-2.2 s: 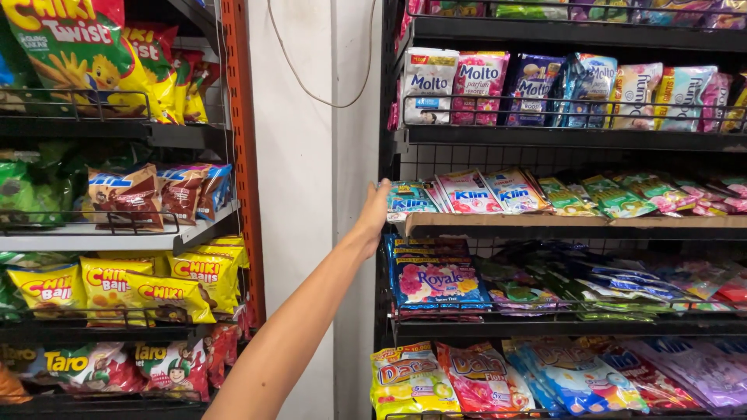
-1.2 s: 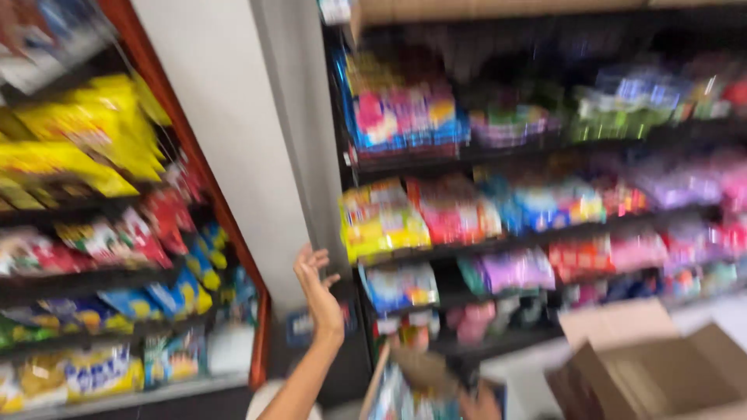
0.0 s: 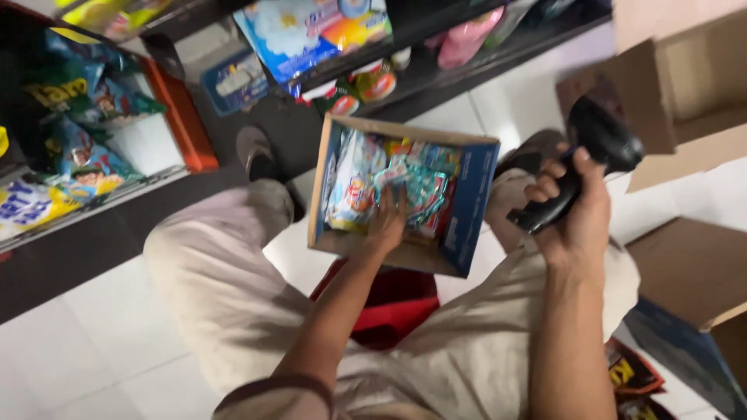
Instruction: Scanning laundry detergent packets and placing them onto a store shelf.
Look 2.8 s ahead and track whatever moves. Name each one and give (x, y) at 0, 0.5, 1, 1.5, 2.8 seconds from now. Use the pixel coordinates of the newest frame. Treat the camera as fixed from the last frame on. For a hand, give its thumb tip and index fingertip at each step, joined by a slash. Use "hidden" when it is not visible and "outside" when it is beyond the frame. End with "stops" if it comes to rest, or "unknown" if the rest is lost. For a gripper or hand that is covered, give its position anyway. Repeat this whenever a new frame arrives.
black barcode scanner: (586, 157) (567, 175) (525, 183) (430, 206) (411, 186)
teal detergent packet: (416, 190) (416, 190) (403, 219) (364, 204) (331, 144)
left hand: (400, 231)/(402, 194) (393, 211)/(396, 188) (369, 212)/(373, 216) (306, 184)/(321, 161) (340, 201)/(326, 148)
right hand: (579, 159)/(561, 155) (568, 167)/(548, 162) (506, 187)/(506, 178) (403, 220)/(411, 204) (383, 202)/(389, 191)

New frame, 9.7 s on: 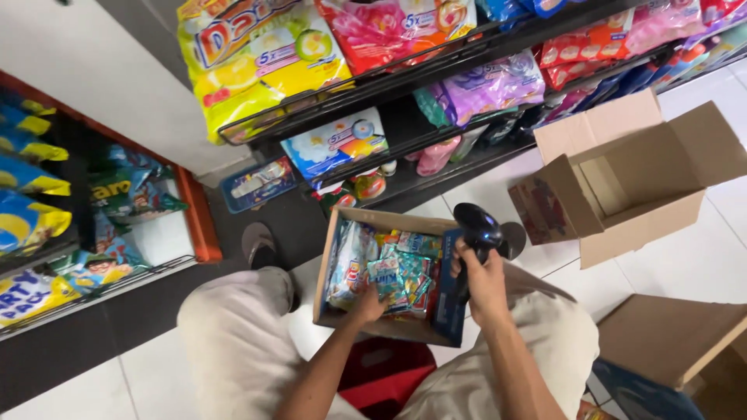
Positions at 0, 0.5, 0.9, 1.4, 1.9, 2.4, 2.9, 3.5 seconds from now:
black barcode scanner: (475, 237) (454, 210) (450, 210) (454, 214) (412, 240) (389, 259) (410, 246) (416, 258)
teal detergent packet: (394, 280) (394, 280) (386, 270) (368, 256) (308, 200) (306, 217) (352, 280) (359, 229)
left hand: (390, 295)/(376, 280) (405, 292)/(366, 275) (398, 298)/(367, 271) (367, 266)/(367, 256) (307, 228)/(300, 194) (295, 230)/(300, 206) (340, 281)/(359, 259) (300, 235)/(326, 208)
right hand: (458, 242)/(459, 244) (440, 223)/(442, 224) (435, 219)/(436, 220) (445, 217)/(440, 217) (397, 248)/(398, 248) (371, 271)/(371, 269) (388, 258)/(395, 248) (391, 257)/(402, 249)

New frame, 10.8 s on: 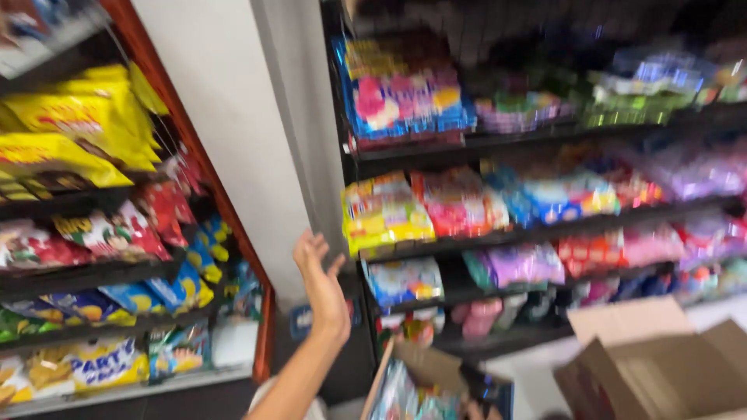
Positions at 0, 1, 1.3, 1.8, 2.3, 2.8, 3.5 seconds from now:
black barcode scanner: hidden (541, 400) (538, 406) (538, 405) (527, 402) (453, 402) (455, 394)
teal detergent packet: hidden outside outside outside (426, 401) (394, 391) (390, 369)
left hand: (307, 252)/(312, 234) outside outside outside (420, 409)/(426, 400) (382, 374)/(394, 370) (384, 376)/(392, 370)

